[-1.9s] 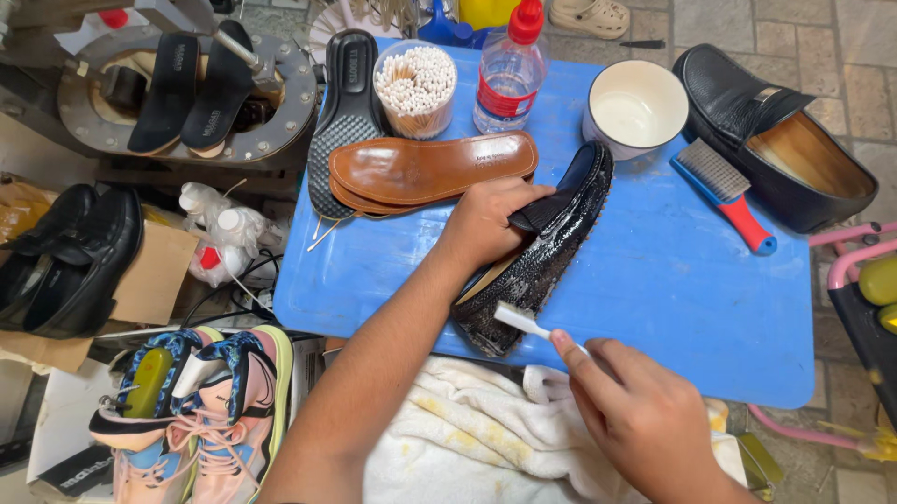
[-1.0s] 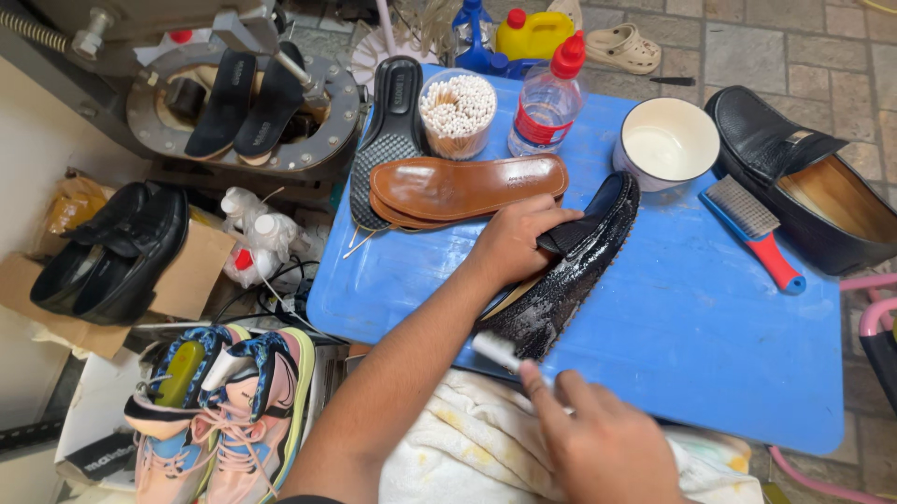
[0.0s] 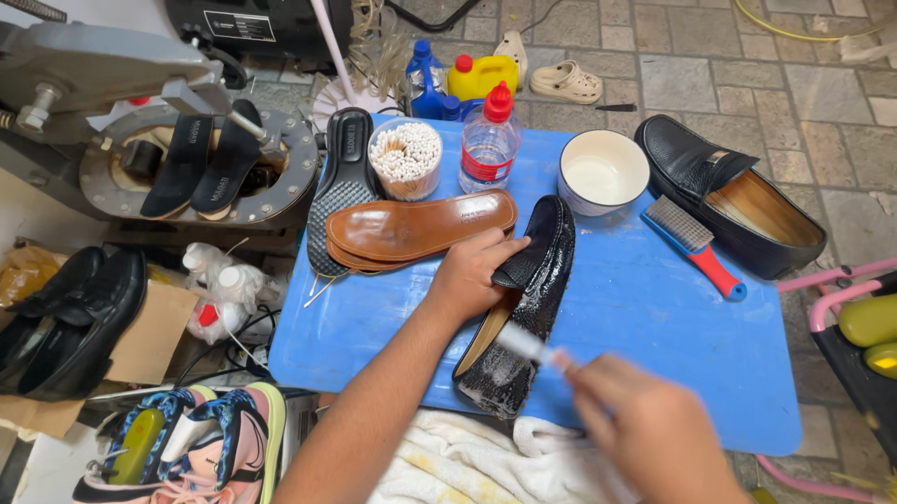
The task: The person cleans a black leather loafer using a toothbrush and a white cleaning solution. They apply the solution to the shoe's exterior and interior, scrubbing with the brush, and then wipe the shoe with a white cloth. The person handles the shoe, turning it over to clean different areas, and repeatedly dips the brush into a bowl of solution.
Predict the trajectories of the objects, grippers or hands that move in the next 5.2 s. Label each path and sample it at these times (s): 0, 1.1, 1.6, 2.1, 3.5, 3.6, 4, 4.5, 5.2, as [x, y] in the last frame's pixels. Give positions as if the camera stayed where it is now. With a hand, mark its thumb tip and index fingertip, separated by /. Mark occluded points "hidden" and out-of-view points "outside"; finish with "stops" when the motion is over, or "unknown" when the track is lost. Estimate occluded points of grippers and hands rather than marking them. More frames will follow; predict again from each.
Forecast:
black leather loafer: [524, 305] [507, 327] [509, 329] [511, 327] [517, 307] [518, 308] [518, 300] stops
white toothbrush: [566, 363] [624, 253] [617, 247] [616, 273] [625, 268] [635, 253] [551, 379] [540, 369] [508, 407]
left hand: [515, 273]/[528, 239] [514, 294]/[535, 266] [517, 296]/[537, 265] [517, 291]/[535, 264] [513, 266]/[534, 246] stops
right hand: [568, 394]/[549, 352] [628, 265]/[624, 246] [625, 260]/[619, 242] [617, 291]/[617, 269] [626, 283]/[628, 265] [634, 259]/[636, 241] [557, 397]/[549, 374] [540, 405]/[529, 370] [520, 443]/[492, 387]

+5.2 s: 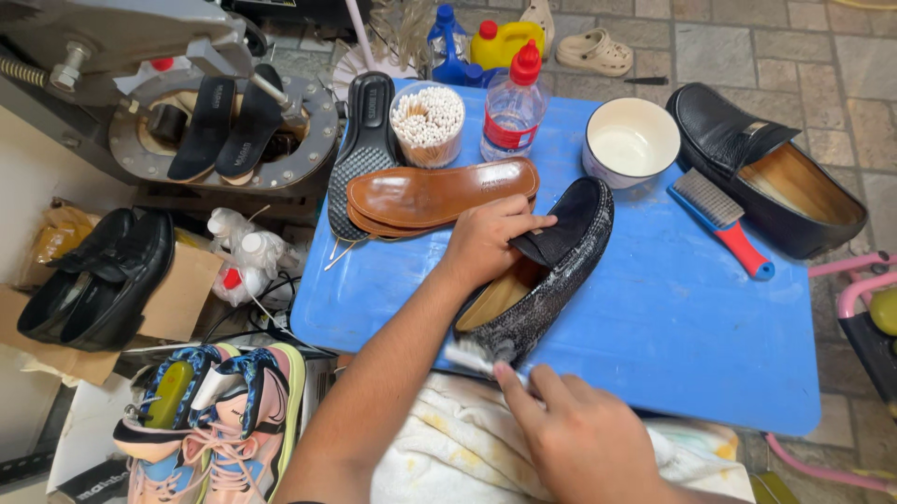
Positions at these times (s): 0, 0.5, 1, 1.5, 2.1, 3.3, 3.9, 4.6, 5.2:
black leather loafer: [541, 276] [540, 274] [533, 272] [529, 270] [528, 274] [526, 275] [527, 276] [522, 270] [520, 279]
white toothbrush: [524, 382] [580, 364] [577, 363] [559, 368] [604, 311] [658, 249] [689, 284] [687, 297] [687, 297]
stained white cloth: [505, 448] [505, 448] [505, 448] [505, 448] [505, 448] [505, 448] [505, 448] [540, 449] [617, 406]
right hand: [536, 418]/[508, 362] [583, 403]/[560, 362] [566, 385]/[557, 356] [563, 373]/[551, 357] [598, 318]/[597, 311] [647, 262]/[645, 245] [675, 293]/[691, 276] [580, 431]/[573, 431] [790, 282]/[761, 262]

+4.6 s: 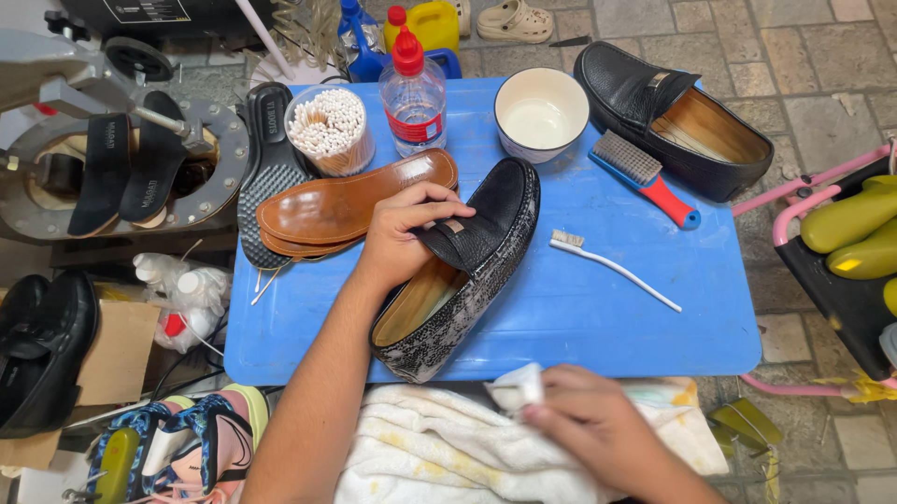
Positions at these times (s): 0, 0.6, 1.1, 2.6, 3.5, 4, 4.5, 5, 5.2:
stained white cloth: [512, 441] [573, 388] [547, 392] [546, 392] [527, 404] [534, 387] [541, 391] [555, 387] [555, 387]
left hand: [459, 228]/[468, 210] [464, 243]/[477, 225] [462, 247]/[471, 231] [449, 229]/[470, 213] [461, 229]/[476, 208] [427, 240]/[439, 204] [473, 293]/[480, 274] [482, 257]/[469, 281] [460, 248]/[470, 265]
right hand: [542, 418]/[537, 419] [712, 239]/[684, 223] [596, 218]/[602, 179] [525, 275]/[513, 210] [480, 344]/[461, 285] [526, 304]/[503, 230] [543, 270]/[525, 229] [615, 227]/[594, 210] [631, 218]/[605, 205]

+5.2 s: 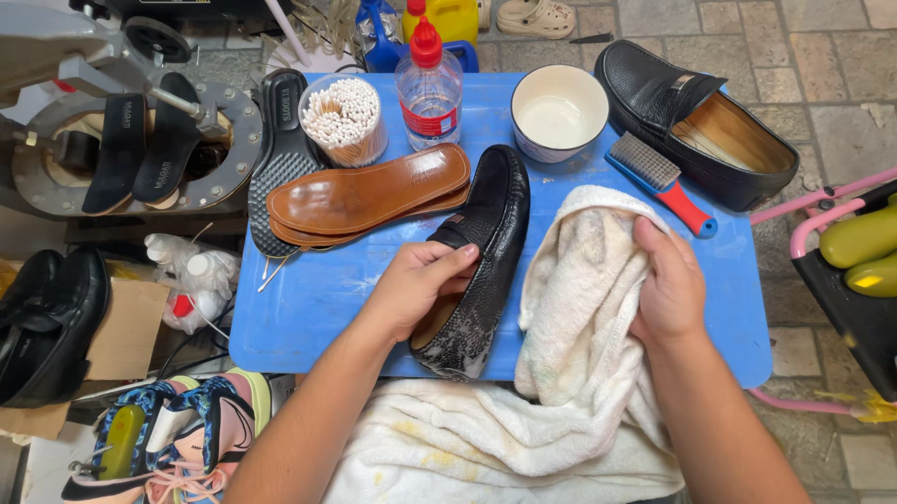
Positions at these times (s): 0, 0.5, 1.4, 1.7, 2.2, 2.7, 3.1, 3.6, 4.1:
black leather loafer: [479, 262] [485, 261] [522, 258] [522, 258] [522, 258] [522, 257] [492, 267] stops
stained white cloth: [561, 392] [561, 399] [574, 412] [584, 403] [614, 411] [634, 381] [563, 405] stops
left hand: [470, 247]/[479, 264] [470, 255]/[459, 278] [582, 279]/[587, 279] [577, 307]/[570, 269] [591, 361]/[614, 352] [565, 283]/[518, 283] [488, 258]/[492, 274] [478, 255]/[488, 275] [488, 242]/[489, 263]
right hand: [646, 224]/[620, 209] [630, 222]/[610, 220] [612, 289]/[645, 250] [600, 298]/[627, 262] [789, 308]/[745, 290] outside/[871, 215] [599, 229]/[586, 212] [523, 297]/[520, 256] [527, 280]/[522, 255]

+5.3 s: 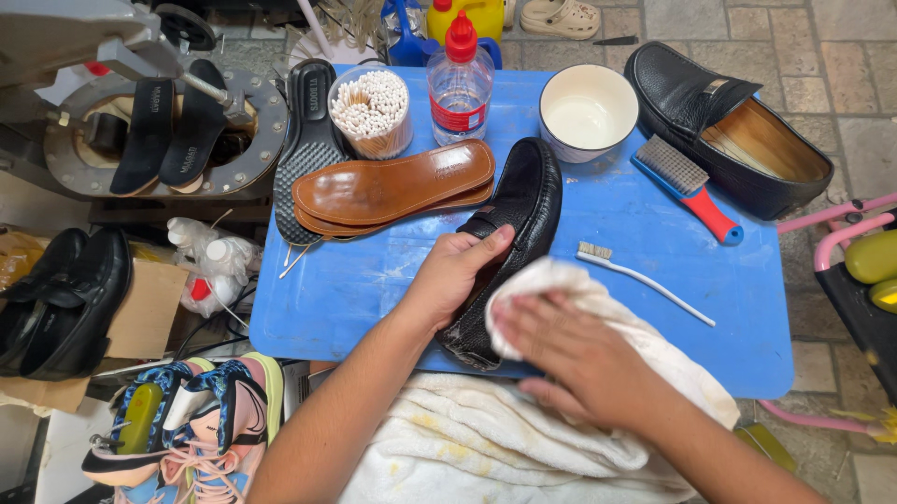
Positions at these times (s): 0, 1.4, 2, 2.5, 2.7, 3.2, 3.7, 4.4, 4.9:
stained white cloth: [554, 413] [537, 420] [540, 427] [544, 421] [544, 420] [537, 425] [536, 418] [531, 425] [541, 427]
left hand: [505, 230]/[513, 261] [462, 346]/[466, 321] [482, 352]/[488, 325] [482, 340]/[490, 314] [470, 340]/[478, 315] [456, 342]/[461, 325] [459, 339]/[465, 324] [476, 347]/[485, 329] [467, 347]/[476, 333]
right hand: [520, 388]/[496, 326] [555, 341]/[531, 303] [523, 411]/[496, 383] [552, 366]/[538, 345] [547, 374]/[538, 354] [571, 336]/[564, 313] [516, 379]/[516, 362] [491, 379]/[490, 360] [549, 336]/[548, 324]

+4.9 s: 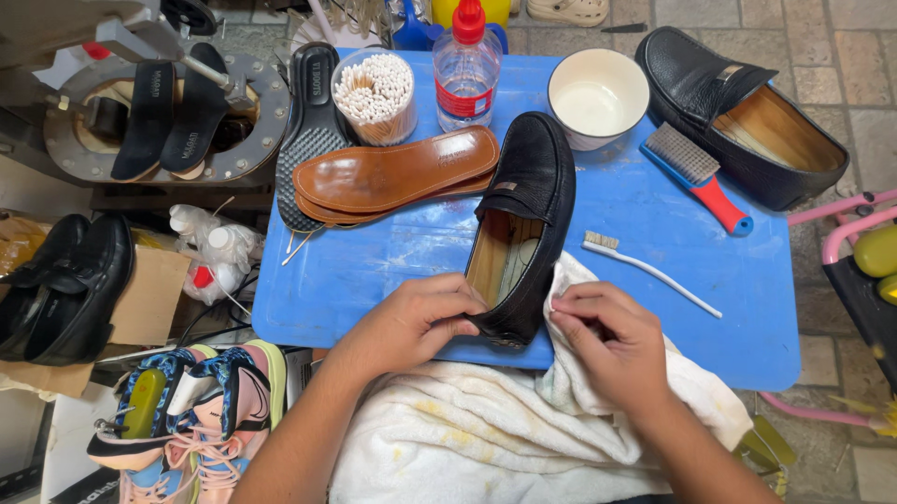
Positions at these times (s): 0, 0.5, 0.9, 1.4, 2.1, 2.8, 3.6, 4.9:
black leather loafer: [520, 228] [516, 223] [498, 270] [492, 269] [499, 245] [487, 264] [461, 261] [435, 298]
stained white cloth: [547, 413] [543, 409] [546, 407] [535, 411] [538, 400] [537, 392] [519, 391] [532, 409]
left hand: [473, 332]/[482, 318] [499, 372]/[509, 276] [449, 381]/[470, 310] [437, 324]/[441, 317] [385, 270]/[440, 304] [397, 277]/[439, 311] [403, 320]/[384, 304] [469, 376]/[475, 351]
right hand: [556, 323]/[555, 310] [530, 363]/[519, 348] [546, 333]/[545, 320] [527, 342]/[518, 303] [457, 407]/[432, 371] [558, 280]/[559, 222] [578, 258]/[580, 216] [609, 281]/[600, 261]

